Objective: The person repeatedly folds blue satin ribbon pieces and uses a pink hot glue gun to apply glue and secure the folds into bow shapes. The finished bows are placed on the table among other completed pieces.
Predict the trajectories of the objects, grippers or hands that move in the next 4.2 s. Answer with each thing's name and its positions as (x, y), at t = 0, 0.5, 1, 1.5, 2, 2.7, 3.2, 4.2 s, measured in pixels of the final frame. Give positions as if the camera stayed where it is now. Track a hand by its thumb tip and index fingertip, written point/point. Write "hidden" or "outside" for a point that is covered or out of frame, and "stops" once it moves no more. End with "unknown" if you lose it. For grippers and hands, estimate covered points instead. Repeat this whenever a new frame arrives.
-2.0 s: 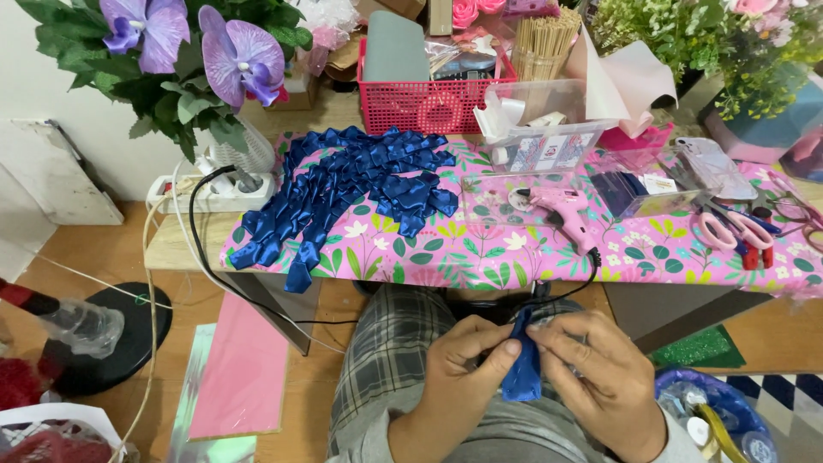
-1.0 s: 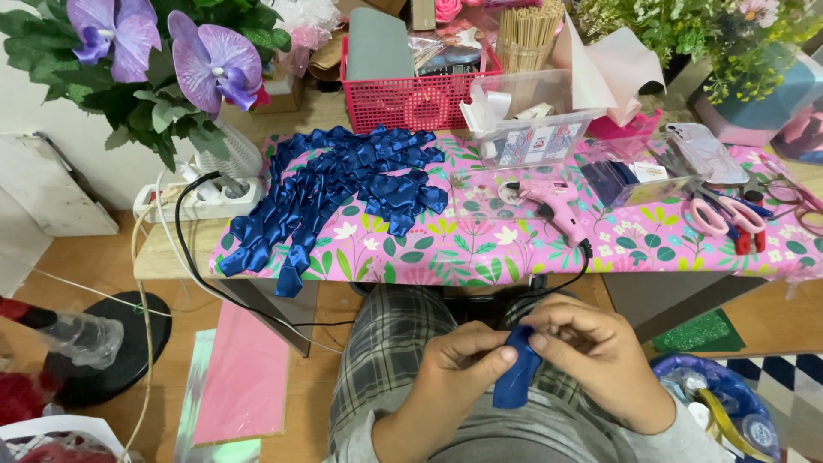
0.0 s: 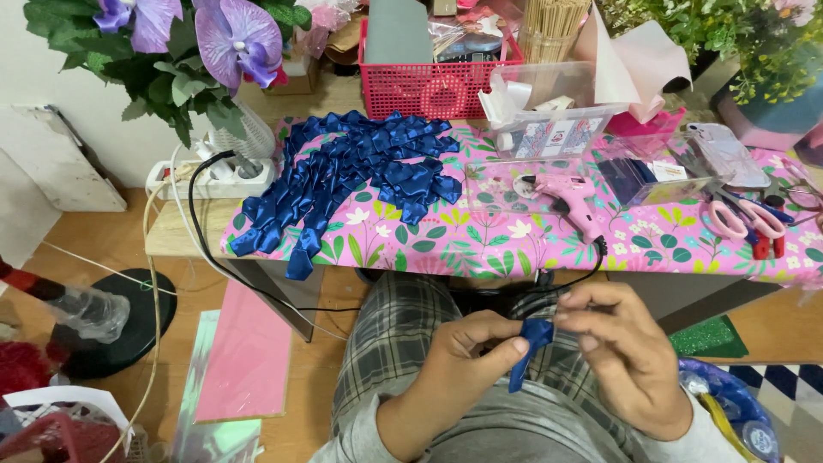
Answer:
blue satin ribbon piece: (530, 347) (535, 346) (538, 336) (531, 346) (520, 338) (517, 333) (522, 322) (512, 311)
left hand: (526, 343)/(532, 339) (539, 357)/(542, 340) (526, 343)/(527, 337) (530, 350)/(524, 342) (493, 316)/(496, 315) (494, 312)/(491, 305) (508, 319)/(506, 315) (502, 314)/(500, 317)
right hand: (591, 337)/(560, 322) (549, 341)/(543, 336) (554, 340)/(533, 306) (541, 341)/(546, 346) (574, 306)/(538, 320) (543, 361)/(517, 343) (527, 348)/(517, 356) (539, 341)/(523, 339)

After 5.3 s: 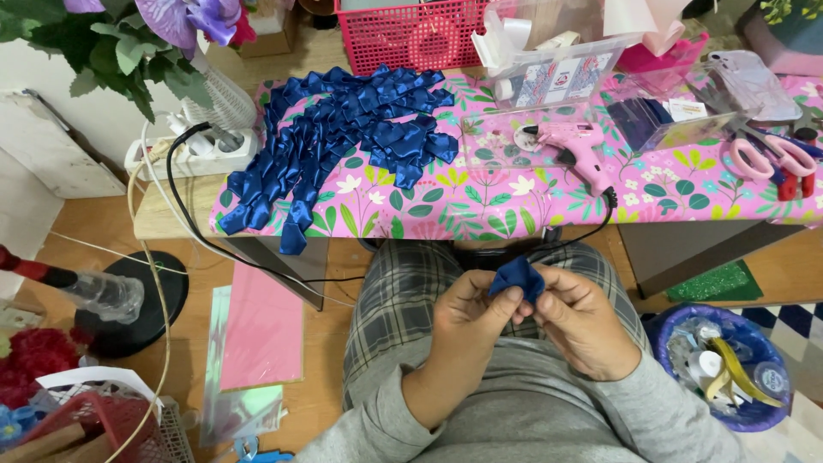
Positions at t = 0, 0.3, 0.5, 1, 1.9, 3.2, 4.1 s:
left hand: (518, 294)/(511, 291) (527, 304)/(516, 290) (532, 311)/(523, 288) (517, 296)/(515, 304) (509, 296)/(505, 302) (504, 297)/(496, 312) (506, 290)/(501, 304)
right hand: (542, 300)/(519, 285) (542, 292)/(528, 287) (542, 288)/(535, 297) (557, 298)/(527, 279) (537, 297)/(538, 307) (531, 299)/(547, 317) (537, 295)/(544, 314)

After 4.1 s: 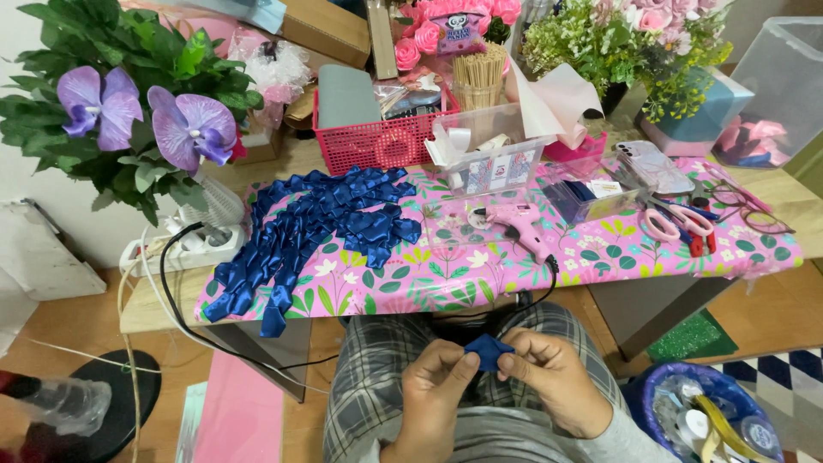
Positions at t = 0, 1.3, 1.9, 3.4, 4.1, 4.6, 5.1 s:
blue satin ribbon piece: (487, 351) (498, 338) (498, 338) hidden hidden hidden hidden
blue satin ribbon piece: hidden hidden hidden (580, 205) (559, 218) (456, 305) (440, 298)
left hand: (473, 353)/(470, 367) (481, 351)/(483, 346) (481, 351)/(482, 347) (357, 250)/(328, 226) (391, 272)/(386, 259) (451, 301)/(453, 304) (434, 292)/(425, 308)
right hand: (500, 355)/(509, 374) (517, 340)/(512, 349) (518, 341)/(515, 351) (587, 213)/(586, 193) (555, 212)/(562, 190) (493, 257)/(512, 237) (508, 246)/(526, 242)

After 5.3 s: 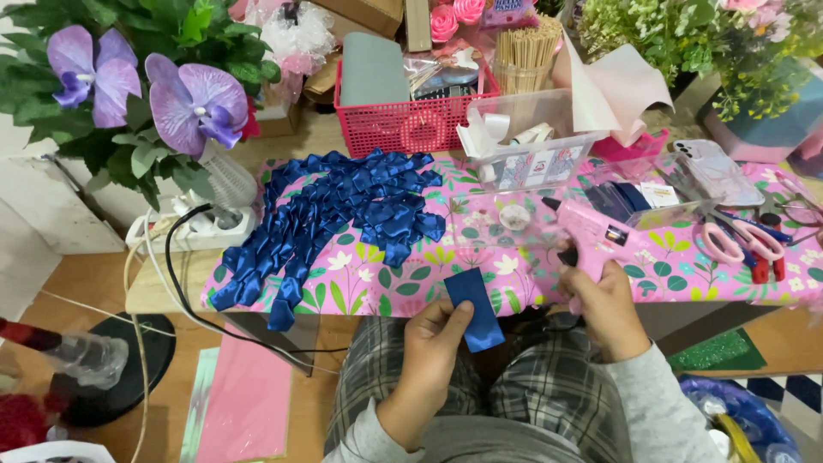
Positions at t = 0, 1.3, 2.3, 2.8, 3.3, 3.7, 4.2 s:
blue satin ribbon piece: (475, 309) (502, 348) (494, 337) (483, 339) (486, 339) (483, 337) (472, 313)
pink hot glue gun: (590, 238) (567, 353) (560, 352) (585, 350) (577, 346) (568, 346) (563, 384)
left hand: (467, 305)/(452, 333) (498, 334)/(498, 340) (490, 328)/(491, 327) (475, 320)/(452, 357) (478, 323)/(465, 356) (476, 321)/(456, 357) (459, 308)/(456, 329)
right hand: (560, 272)/(576, 293) (538, 362)/(542, 330) (535, 358)/(535, 328) (553, 356)/(557, 323) (547, 352)/(549, 317) (543, 351)/(546, 316) (528, 389)/(555, 398)

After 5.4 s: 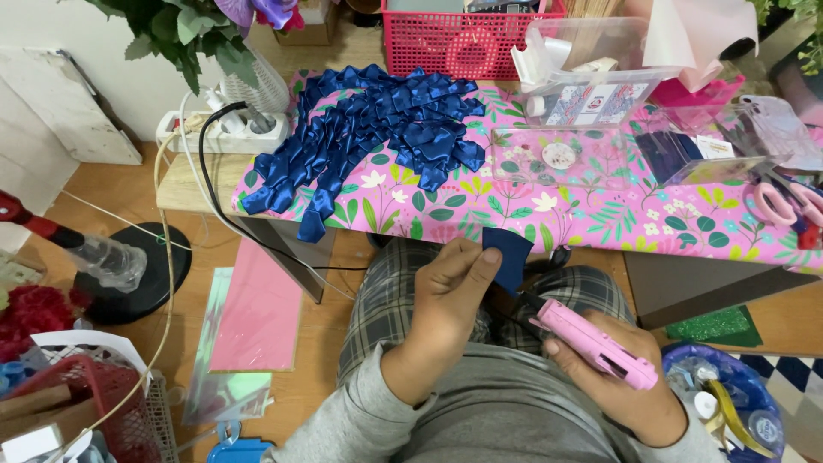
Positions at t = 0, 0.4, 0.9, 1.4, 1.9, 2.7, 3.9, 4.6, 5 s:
blue satin ribbon piece: (508, 258) (510, 265) (512, 266) (505, 262) (502, 267) (535, 294) (550, 319) (557, 327) (559, 335)
pink hot glue gun: (589, 341) (590, 336) (587, 335) (580, 331) (626, 230) (602, 171) stops
left hand: (494, 257)/(485, 289) (496, 256)/(478, 294) (498, 256)/(475, 297) (494, 254)/(467, 294) (488, 253)/(463, 293) (526, 277)/(507, 309) (552, 307)/(557, 292) (560, 321)/(566, 305) (561, 324)/(566, 309)
right hand: (550, 343)/(579, 361) (554, 339)/(584, 358) (551, 339)/(575, 355) (549, 337)/(577, 348) (609, 264)/(628, 235) (599, 272)/(589, 250) (572, 310)/(567, 291) (588, 308)/(577, 280) (586, 316)/(579, 300)

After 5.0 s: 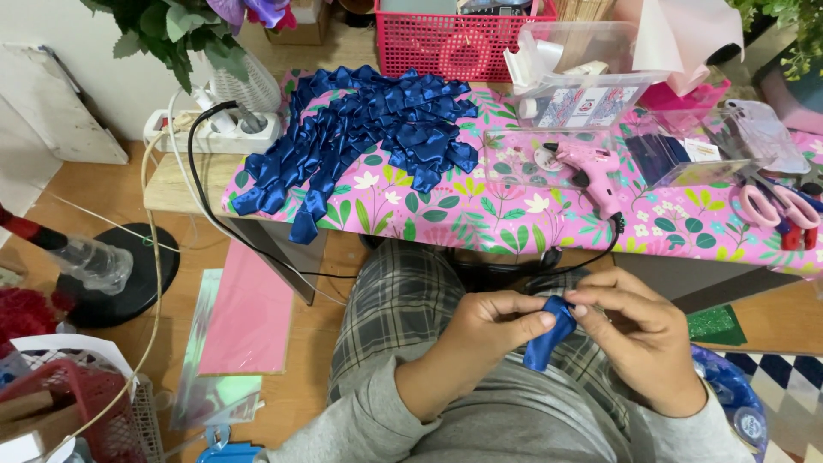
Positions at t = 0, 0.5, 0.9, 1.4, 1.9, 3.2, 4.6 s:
blue satin ribbon piece: (549, 332) (543, 332) (551, 327) (550, 323) (549, 316) (549, 310) (546, 301)
left hand: (551, 321)/(556, 306) (550, 325)/(555, 307) (553, 333)/(555, 310) (558, 332)/(555, 316) (542, 310)/(546, 308) (543, 307)/(544, 302) (538, 303)/(535, 313)
right hand: (575, 312)/(568, 296) (579, 316)/(559, 304) (588, 319)/(578, 280) (561, 321)/(567, 318) (611, 290)/(570, 257) (548, 318)/(542, 322) (556, 322)/(537, 288)

